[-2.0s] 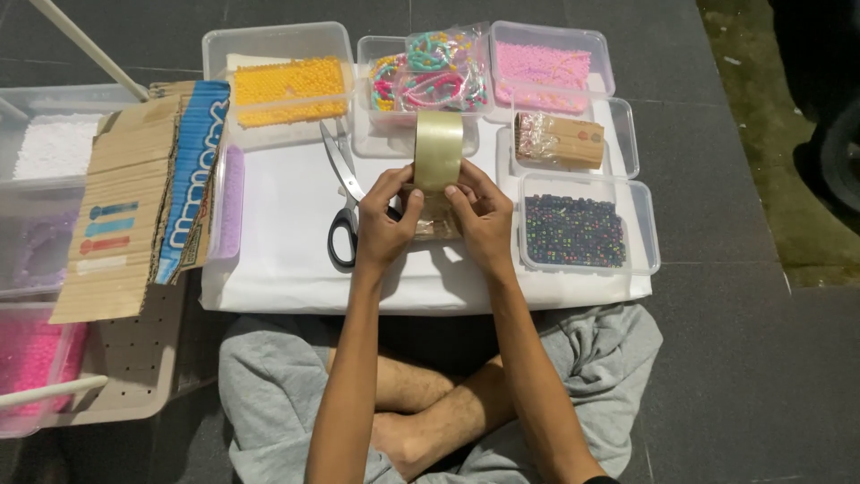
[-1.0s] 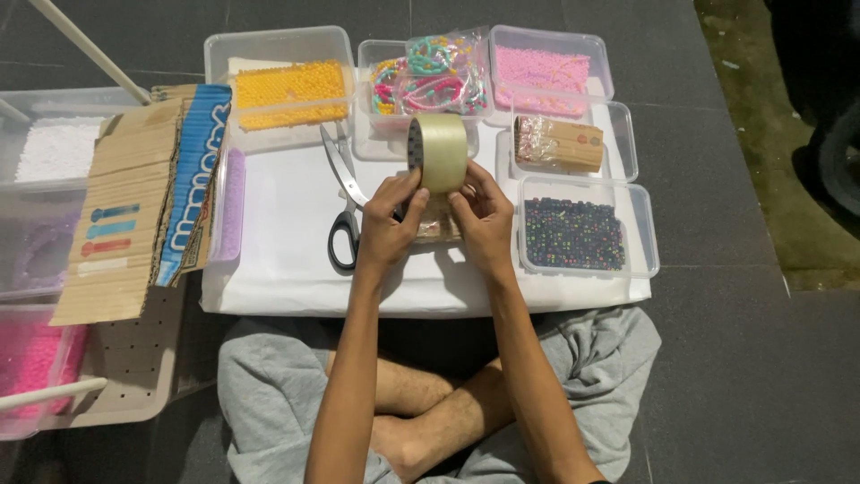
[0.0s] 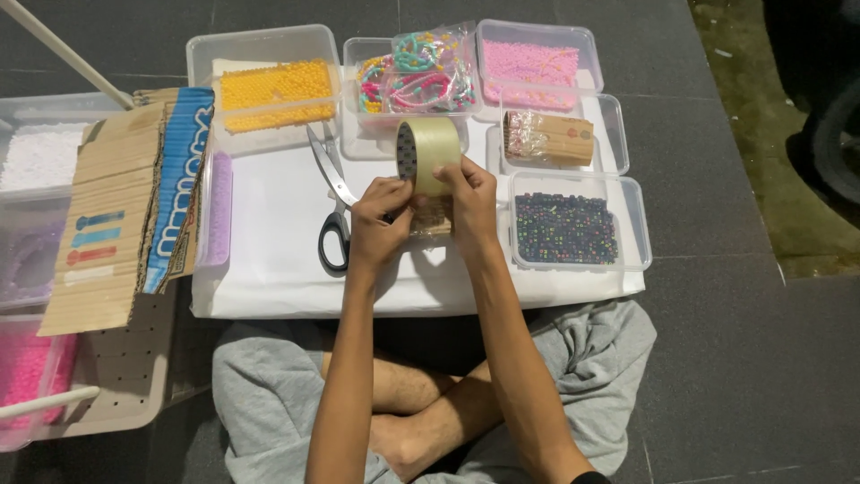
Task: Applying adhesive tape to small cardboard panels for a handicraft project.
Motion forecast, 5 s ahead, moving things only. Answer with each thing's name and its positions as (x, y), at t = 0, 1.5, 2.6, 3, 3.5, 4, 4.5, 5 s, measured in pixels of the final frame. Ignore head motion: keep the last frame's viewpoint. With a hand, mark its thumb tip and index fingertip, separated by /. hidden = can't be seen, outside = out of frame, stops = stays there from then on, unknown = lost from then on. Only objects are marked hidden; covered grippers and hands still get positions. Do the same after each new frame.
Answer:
left hand: (420, 201)/(420, 179) (412, 188)/(415, 184) (413, 189)/(417, 173) (424, 199)/(419, 182) (418, 186)/(420, 194) (419, 200)/(416, 197) (423, 206)/(417, 188) (427, 191)/(421, 188)
right hand: (437, 173)/(432, 163) (429, 190)/(426, 179) (434, 193)/(431, 169) (443, 182)/(437, 165) (444, 198)/(438, 178) (442, 207)/(436, 173) (427, 198)/(435, 176) (434, 194)/(435, 176)

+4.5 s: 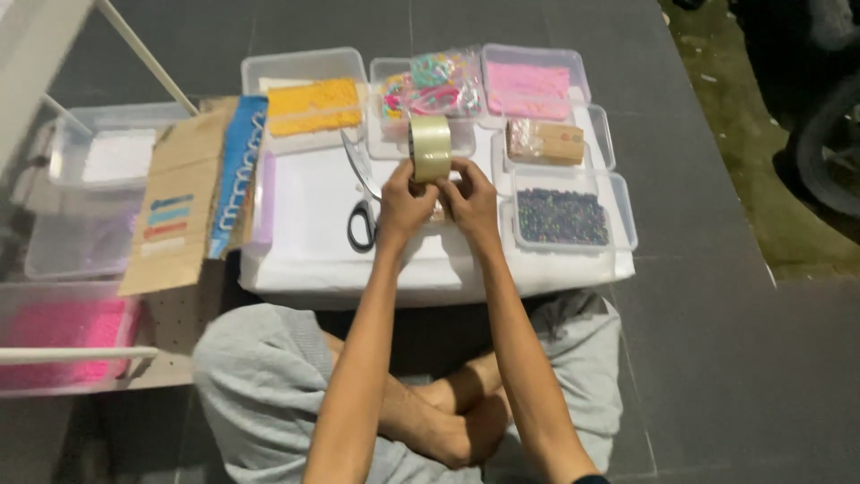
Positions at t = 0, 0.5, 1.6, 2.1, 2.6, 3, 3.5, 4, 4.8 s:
left hand: (433, 188)/(427, 173) (436, 174)/(431, 174) (434, 183)/(437, 171) (436, 167)/(433, 156) (443, 176)/(436, 166) (446, 175)/(435, 181) (440, 165)/(436, 167) (438, 183)/(434, 175) (430, 188)/(435, 186)
right hand: (436, 183)/(442, 163) (441, 176)/(443, 162) (448, 178)/(451, 153) (460, 162)/(451, 151) (456, 160)/(451, 153) (455, 159)/(449, 148) (456, 175)/(449, 153) (457, 157)/(454, 150) (455, 160)/(450, 152)

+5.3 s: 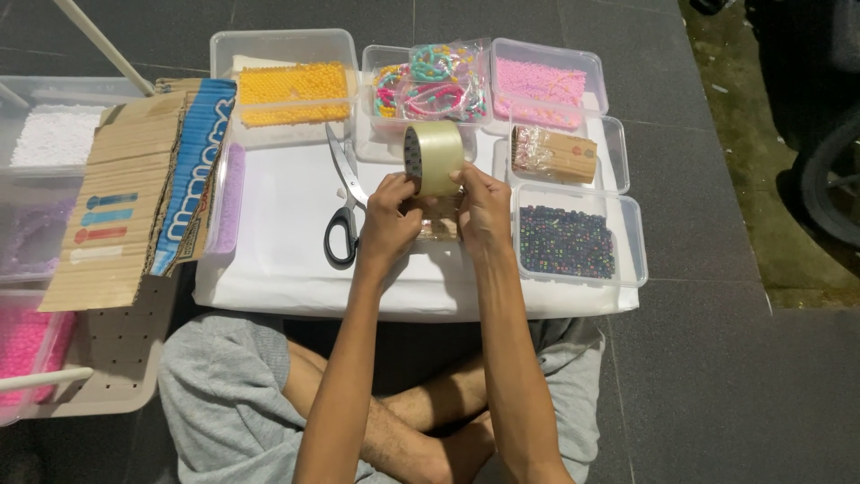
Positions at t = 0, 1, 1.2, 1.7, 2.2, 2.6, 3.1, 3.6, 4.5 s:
roll of clear packing tape: (434, 157) (432, 154) (432, 155) (429, 152) (426, 152) (425, 155) (420, 158) (415, 157) (418, 146)
left hand: (428, 202)/(433, 200) (422, 207)/(434, 202) (426, 203)/(435, 194) (432, 197)/(435, 191) (424, 191)/(428, 189) (425, 191)/(426, 188) (424, 193)/(434, 193) (426, 188)/(427, 191) (409, 196)/(423, 182)
right hand: (453, 178)/(448, 162) (453, 177)/(453, 159) (447, 182)/(449, 158) (447, 188)/(450, 163) (431, 178)/(453, 148) (434, 171)/(442, 159) (440, 159)/(448, 169) (449, 161)/(445, 164) (431, 168)/(438, 145)

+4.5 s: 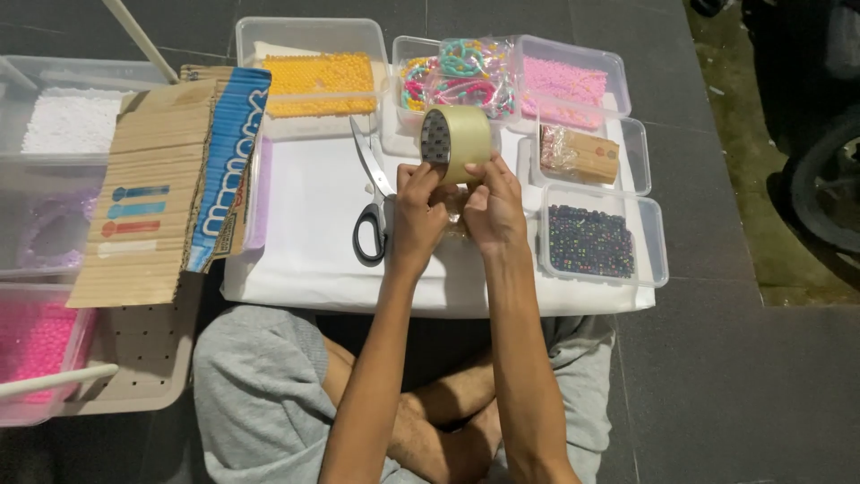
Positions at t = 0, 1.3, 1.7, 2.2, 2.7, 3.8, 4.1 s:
roll of clear packing tape: (456, 144) (438, 157) (433, 154) (445, 152) (436, 156) (423, 167) (422, 167)
left hand: (444, 193)/(460, 180) (437, 173)/(448, 168) (434, 161)/(435, 170) (443, 171)/(450, 171) (427, 172)/(437, 165) (429, 163)/(421, 107) (426, 152)/(429, 150)
right hand: (468, 166)/(475, 143) (437, 191)/(439, 163) (432, 191)/(433, 167) (443, 184)/(443, 165) (430, 196)/(439, 171) (425, 213)/(431, 191) (423, 212)/(430, 189)

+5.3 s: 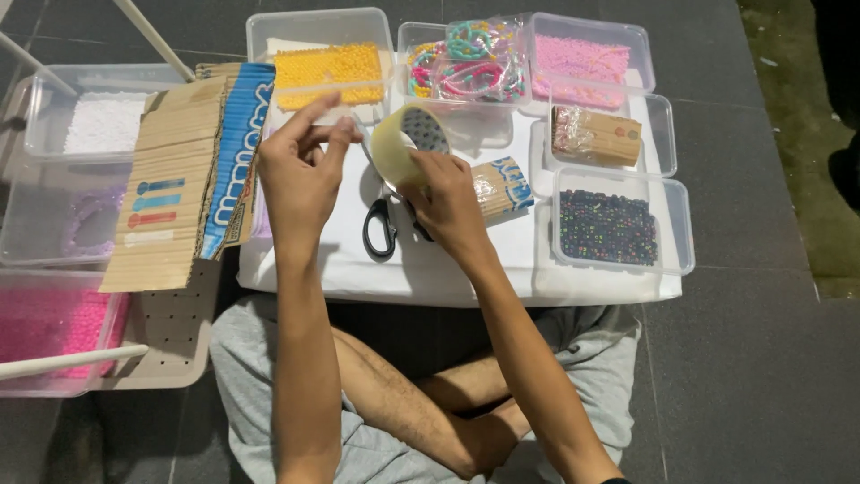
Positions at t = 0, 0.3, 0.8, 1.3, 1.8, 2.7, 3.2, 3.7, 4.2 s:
left hand: (345, 118)/(337, 97) (392, 140)/(392, 144) (462, 147)/(464, 205) (459, 207)/(440, 165) (457, 214)/(458, 169) (471, 206)/(457, 168) (469, 206)/(458, 170) (472, 205)/(459, 169) (472, 205)/(468, 170)
right hand: (402, 188)/(406, 153) (415, 175)/(402, 141) (481, 168)/(484, 163) (491, 162)/(496, 157) (495, 163)/(500, 159) (486, 167)/(493, 162) (479, 173)/(486, 169) (478, 167)/(492, 157) (495, 170)/(508, 168)

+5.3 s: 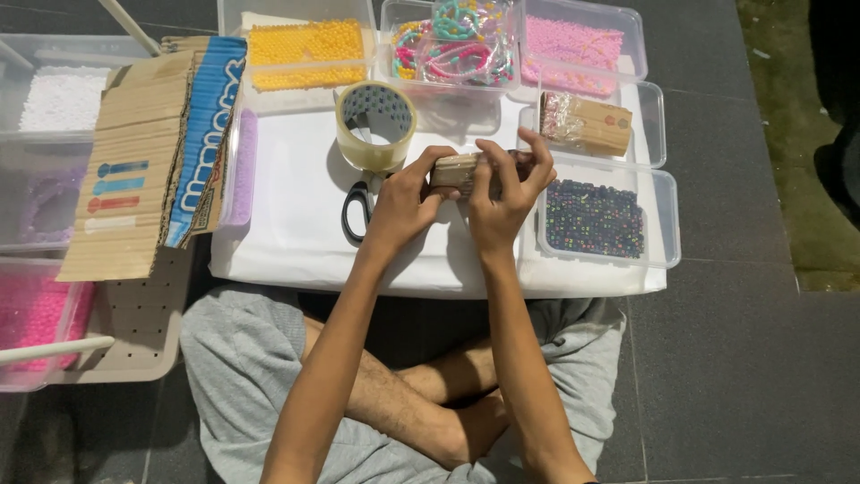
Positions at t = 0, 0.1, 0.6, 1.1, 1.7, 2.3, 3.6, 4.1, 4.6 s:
roll of clear packing tape: (376, 125) (376, 125) (376, 125) (376, 125) (377, 125) (415, 126) (415, 142) (410, 144) (424, 139)
left hand: (455, 191)/(456, 157) (455, 191)/(456, 158) (455, 190)/(450, 151) (411, 175)/(425, 146) (326, 134)/(313, 101) (428, 171)/(415, 160) (407, 190)/(412, 181) (410, 173)/(414, 170) (400, 188)/(417, 165)
right hand: (482, 150)/(476, 140) (484, 149)/(474, 145) (462, 147)/(458, 149) (460, 147)/(459, 121) (379, 155)/(383, 136) (434, 158)/(430, 130) (422, 184)/(420, 167) (415, 191)/(415, 171) (440, 169)/(435, 158)

